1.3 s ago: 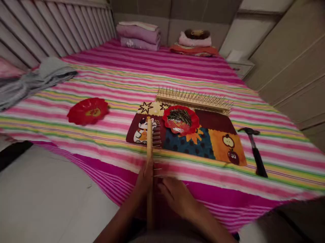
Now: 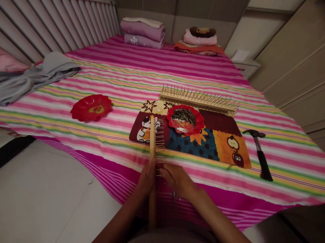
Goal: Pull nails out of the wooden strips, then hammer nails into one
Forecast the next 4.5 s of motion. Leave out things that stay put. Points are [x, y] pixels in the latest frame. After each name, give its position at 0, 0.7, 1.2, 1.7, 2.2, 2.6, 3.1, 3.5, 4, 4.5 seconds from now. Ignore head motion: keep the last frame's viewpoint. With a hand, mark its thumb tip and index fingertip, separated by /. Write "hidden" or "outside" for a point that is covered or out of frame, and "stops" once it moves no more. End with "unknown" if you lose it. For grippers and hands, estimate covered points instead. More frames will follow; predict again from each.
wooden strip: [152, 173] [151, 169] [153, 173] [153, 166] [144, 186] [141, 199] [137, 201] [139, 196] [145, 200] [134, 194]
left hand: [155, 157]/[163, 161] [154, 159]/[159, 175] [155, 157]/[157, 172] [153, 149]/[155, 164] [148, 178]/[150, 189] [153, 178]/[156, 184] [150, 176]/[153, 181] [151, 179]/[154, 180] [157, 185]/[162, 183] [145, 173]/[149, 177]
right hand: [161, 169]/[161, 177] [181, 170]/[181, 180] [164, 180]/[164, 188] [163, 178]/[166, 191] [164, 188]/[162, 194] [155, 194]/[157, 203] [156, 197]/[159, 200] [163, 187]/[164, 193] [161, 190]/[164, 196] [173, 183]/[171, 179]

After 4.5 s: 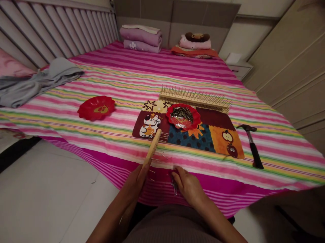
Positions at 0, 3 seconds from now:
wooden strip: [140, 181] [138, 193]
left hand: [149, 162]/[152, 168] [149, 167]/[149, 175]
right hand: [174, 172]/[172, 170] [166, 183]/[169, 189]

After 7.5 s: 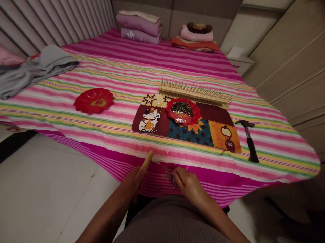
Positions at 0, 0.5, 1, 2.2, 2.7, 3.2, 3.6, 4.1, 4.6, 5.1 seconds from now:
wooden strip: [134, 189] [148, 197] [118, 198] [113, 176] [127, 114] [132, 113] stops
left hand: [148, 166]/[148, 156] [159, 179]/[163, 172] [139, 169]/[142, 170] [124, 145]/[126, 156] [136, 83]/[137, 88] [153, 135]/[152, 134] [166, 152]/[166, 154] [164, 148]/[165, 149] [169, 186]/[171, 186] [163, 186]/[166, 191]
right hand: [174, 173]/[174, 179] [170, 170]/[172, 180] [182, 176]/[184, 185] [175, 179]/[174, 181] unknown

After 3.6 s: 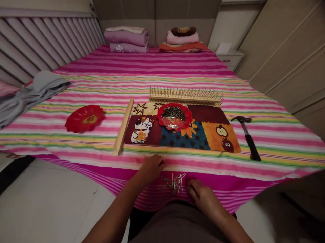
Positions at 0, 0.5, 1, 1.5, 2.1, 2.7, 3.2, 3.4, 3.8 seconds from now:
bunch of loose nails: [175, 183] [175, 183] [175, 183] [175, 183] [169, 182] [169, 183] [171, 186] [171, 187] [183, 184]
left hand: [161, 163]/[162, 164] [160, 157]/[161, 158] [168, 200]/[171, 199] [162, 201]/[166, 205] [160, 202]/[164, 206] [158, 202]/[162, 207] [158, 202]/[161, 209] [157, 203]/[161, 209] [160, 206]/[164, 209]
right hand: [189, 186]/[188, 190] [189, 186]/[187, 189] [191, 197]/[188, 201] [188, 182]/[185, 173] [172, 190]/[162, 174] [170, 190]/[164, 184] [171, 190]/[166, 188] [173, 191]/[168, 191] [177, 185]/[175, 182]

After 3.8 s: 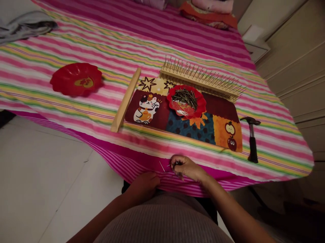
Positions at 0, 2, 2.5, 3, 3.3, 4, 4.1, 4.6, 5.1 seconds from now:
wooden strip studded with nails: [198, 86] [190, 88] [192, 89] [179, 101] [103, 148] [153, 129] [153, 131] [152, 130] [151, 133]
bunch of loose nails: [178, 169] [178, 116] [178, 116] hidden hidden hidden hidden hidden hidden
right hand: [175, 170]/[173, 167] [234, 89]/[230, 92] [238, 89]/[236, 91] [240, 113]/[243, 114] [188, 154]/[191, 153] [164, 173]/[164, 173] [162, 173]/[163, 173] [166, 175]/[168, 178] [167, 162]/[165, 164]

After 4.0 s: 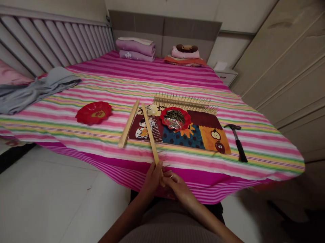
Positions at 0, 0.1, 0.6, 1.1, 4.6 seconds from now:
wooden strip studded with nails: [152, 143] [152, 145] [152, 143] [151, 145] [150, 152]
left hand: [162, 159]/[162, 165] [159, 160]/[159, 170] [156, 160]/[158, 168] [155, 163]/[156, 173] [150, 171]/[152, 182]
right hand: [163, 177]/[164, 179] [162, 177]/[163, 180] [165, 178]/[168, 182] [166, 168]/[164, 171] [161, 169]/[164, 174]

